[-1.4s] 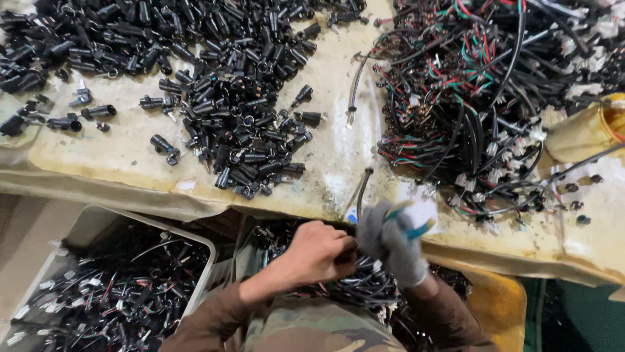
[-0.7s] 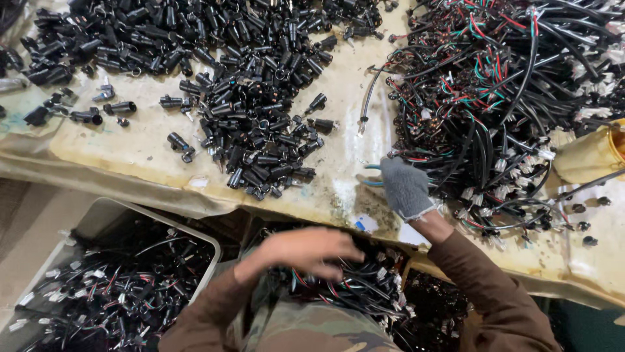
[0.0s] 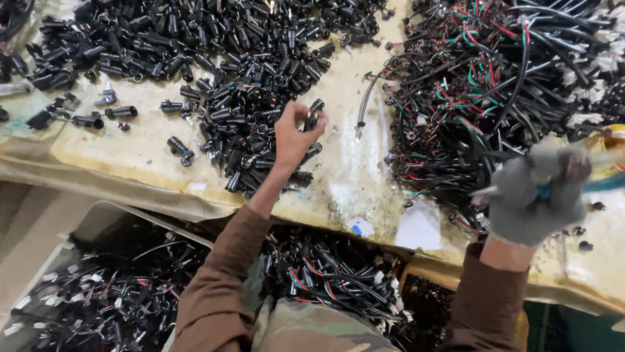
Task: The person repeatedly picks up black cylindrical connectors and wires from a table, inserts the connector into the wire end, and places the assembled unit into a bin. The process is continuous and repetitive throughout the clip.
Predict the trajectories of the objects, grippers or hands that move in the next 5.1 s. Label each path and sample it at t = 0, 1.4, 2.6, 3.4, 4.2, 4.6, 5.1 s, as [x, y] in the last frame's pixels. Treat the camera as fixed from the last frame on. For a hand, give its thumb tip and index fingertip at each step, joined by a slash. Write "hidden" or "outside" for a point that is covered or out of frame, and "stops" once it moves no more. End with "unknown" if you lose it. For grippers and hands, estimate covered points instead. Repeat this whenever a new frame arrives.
blue and yellow handled pliers: [547, 186] [370, 227] [400, 156] [392, 207] [450, 174] [368, 258] [419, 260]
black cylindrical connector: [311, 121] [345, 235] [330, 275] hidden hidden hidden hidden
black sleeved wire: [493, 156] [354, 188] [368, 294] hidden hidden hidden hidden
black cylindrical connector: [316, 106] [316, 106] [316, 106] [327, 100] [340, 237] [345, 259] [364, 286]
black sleeved wire: hidden hidden hidden hidden hidden [348, 202] [352, 230]
left hand: [324, 118]/[308, 115] [353, 249]/[346, 235] [318, 313]/[350, 292] [331, 111]/[323, 99] [340, 229]/[346, 236] [356, 281]/[360, 263] [370, 292]/[368, 277]
right hand: [536, 167]/[524, 159] [348, 236]/[355, 223] [398, 164]/[405, 156] [374, 201]/[379, 197] [428, 172]/[426, 171] [353, 269]/[352, 245] [452, 260]/[414, 265]

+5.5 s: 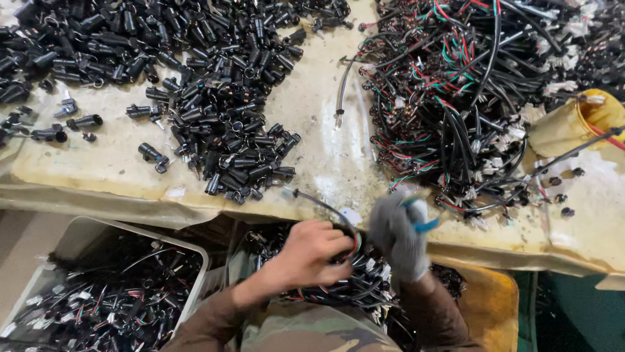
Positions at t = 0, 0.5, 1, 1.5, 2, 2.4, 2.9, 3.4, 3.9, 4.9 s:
blue and yellow handled pliers: [412, 217] [483, 138] [334, 194] [338, 197] [346, 231] [403, 234] [405, 237] [357, 140] [413, 156] [355, 182]
black cylindrical connector: [290, 143] [290, 143] [273, 144] [316, 217] [323, 238] [331, 248] [341, 264] [308, 273] hidden hidden
black sleeved wire: hidden hidden [341, 153] [346, 153] [316, 190] [325, 205] [327, 214] [349, 285] hidden hidden
black cylindrical connector: hidden hidden hidden [279, 145] [279, 145] [279, 145] [279, 145] [279, 145] [286, 143] [314, 217]
left hand: [349, 273]/[348, 256] [291, 208]/[297, 180] [291, 145]/[272, 132] [312, 212]/[322, 212] [334, 250]/[336, 234] [341, 255]/[341, 242] [356, 273]/[348, 261] [305, 309]/[312, 291] [289, 148]/[284, 140] [336, 227]/[342, 214]
right hand: [392, 210]/[391, 221] [474, 113]/[472, 122] [330, 200]/[328, 186] [333, 196]/[340, 188] [340, 252]/[334, 227] [405, 219]/[393, 232] [421, 226]/[395, 246] [364, 140]/[370, 141] [384, 148]/[381, 145] [340, 191]/[349, 183]

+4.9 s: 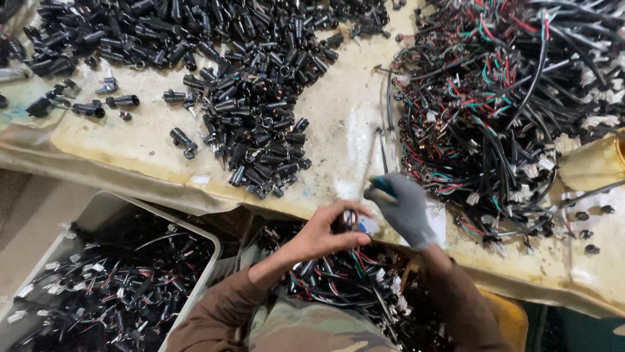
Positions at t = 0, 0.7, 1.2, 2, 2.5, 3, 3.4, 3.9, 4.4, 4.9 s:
blue and yellow handled pliers: [381, 190] [429, 254] [424, 256] [507, 152] [357, 194] [368, 198] [367, 257] [419, 263] [429, 275] [393, 145]
black cylindrical connector: [347, 220] [362, 263] [366, 281] hidden hidden hidden hidden hidden hidden hidden
black sleeved wire: [384, 156] [347, 217] [350, 227] hidden hidden hidden hidden hidden hidden hidden
black cylindrical connector: hidden hidden hidden hidden [292, 134] [336, 230] [341, 258] [357, 283] [354, 295] [326, 282]
black sleeved wire: hidden hidden hidden hidden [390, 155] [389, 161] [348, 205] [350, 222] [352, 234] [367, 305]
left hand: [359, 232]/[366, 220] [365, 275]/[362, 265] [378, 289]/[375, 275] [319, 140]/[310, 122] [310, 132]/[294, 127] [337, 222]/[344, 228] [355, 278]/[355, 261] [367, 291]/[368, 273] [370, 304]/[371, 287] [320, 301]/[340, 288]
right hand: [365, 197]/[375, 190] [433, 266]/[410, 258] [423, 253]/[403, 265] [540, 129]/[517, 124] [357, 202]/[356, 189] [359, 199]/[370, 193] [357, 265]/[358, 246] [426, 257]/[402, 273] [433, 284]/[405, 292] [398, 150]/[406, 146]

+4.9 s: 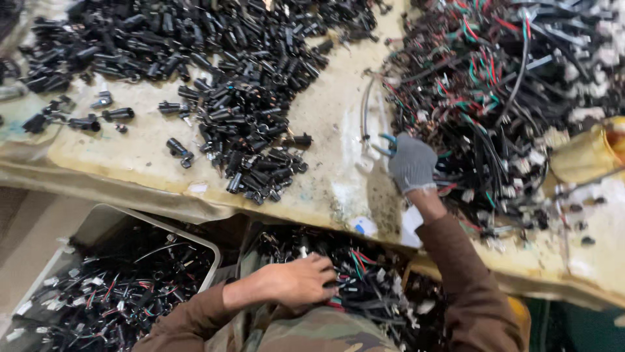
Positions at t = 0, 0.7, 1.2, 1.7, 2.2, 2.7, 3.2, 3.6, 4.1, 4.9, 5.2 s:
blue and yellow handled pliers: [389, 147] [405, 159] [374, 169] [370, 208] [373, 217] [365, 219] [421, 236] [408, 180] [414, 186] [362, 202] [406, 240]
black cylindrical connector: [300, 141] [299, 126] [330, 184] [329, 180] [324, 210] [340, 235] [351, 261] [323, 270] hidden hidden hidden
black sleeved wire: hidden hidden hidden [389, 152] [355, 171] [322, 189] [352, 207] [366, 234] hidden hidden hidden
black sleeved wire: hidden hidden hidden hidden [373, 186] [373, 186] [373, 186] [373, 186] [382, 176] [393, 164] [382, 172]
black cylindrical connector: hidden hidden hidden hidden hidden hidden hidden hidden [280, 170] [338, 212] [335, 220]
left hand: [319, 302]/[339, 289] [309, 133]/[305, 120] [349, 189]/[342, 169] [344, 185]/[340, 175] [327, 203]/[334, 205] [348, 246]/[342, 232] [367, 275]/[360, 260] [326, 279]/[341, 272] [293, 181]/[287, 161] [351, 229]/[358, 213] [333, 208]/[343, 222]
right hand: [394, 152]/[401, 148] [391, 171]/[387, 166] [358, 168]/[358, 165] [362, 212]/[367, 203] [370, 213]/[376, 205] [343, 238]/[349, 223] [429, 243]/[402, 253] [371, 188]/[382, 192] [375, 190]/[369, 194] [357, 206]/[360, 196] [371, 230]/[379, 224]

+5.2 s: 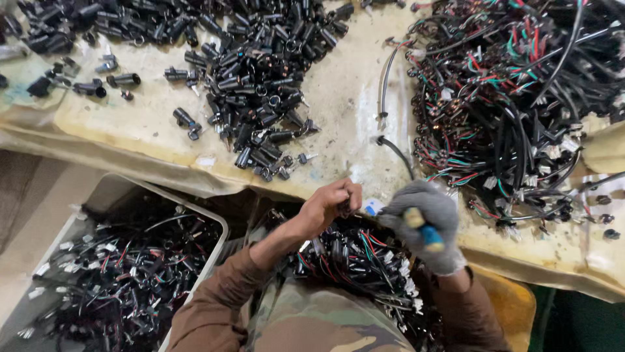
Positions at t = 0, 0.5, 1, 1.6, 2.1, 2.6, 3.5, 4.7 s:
blue and yellow handled pliers: [420, 229] [374, 238] [428, 246] [426, 158] [432, 118] [375, 173] [383, 239] [424, 157]
black sleeved wire: [402, 158] [369, 188] [391, 200] [392, 289] hidden hidden hidden hidden
black cylindrical connector: [345, 203] [349, 239] [367, 269] [344, 271] hidden hidden hidden hidden
black cylindrical connector: hidden hidden hidden hidden [268, 119] [323, 171] [352, 242] hidden
black sleeved wire: hidden hidden hidden hidden hidden [422, 132] [357, 177] [370, 285]
left hand: [344, 191]/[353, 206] [360, 260]/[358, 245] [374, 282]/[374, 264] [331, 297]/[364, 278] [284, 140]/[280, 130] [344, 187]/[330, 162] [360, 261]/[358, 247] [333, 250]/[355, 227]
right hand: [383, 217]/[392, 212] [364, 249]/[367, 232] [461, 254]/[418, 258] [425, 164]/[431, 155] [405, 118]/[411, 117] [373, 176]/[378, 163] [361, 258]/[360, 236] [424, 159]/[431, 156]

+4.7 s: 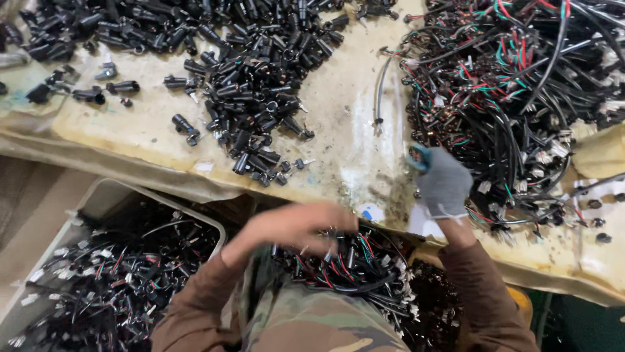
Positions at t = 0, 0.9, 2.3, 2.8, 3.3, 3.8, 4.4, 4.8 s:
blue and yellow handled pliers: [420, 159] [530, 153] [379, 215] [443, 243] [444, 191] [439, 150] [392, 198] [386, 193]
black cylindrical connector: hidden [300, 142] [347, 216] [366, 261] [344, 272] hidden hidden hidden
black sleeved wire: hidden [442, 150] [356, 172] [386, 201] [387, 303] [367, 288] hidden hidden
left hand: [331, 251]/[354, 229] [300, 145]/[301, 134] [354, 234]/[349, 220] [377, 276]/[378, 259] [327, 297]/[355, 286] [326, 222]/[323, 190] [310, 210]/[305, 181] [307, 169]/[293, 126]
right hand: [421, 161]/[428, 158] [548, 125]/[550, 117] [353, 213]/[359, 207] [452, 245]/[419, 253] [424, 188]/[430, 190] [428, 144]/[425, 146] [389, 196]/[395, 186] [383, 200]/[389, 179]

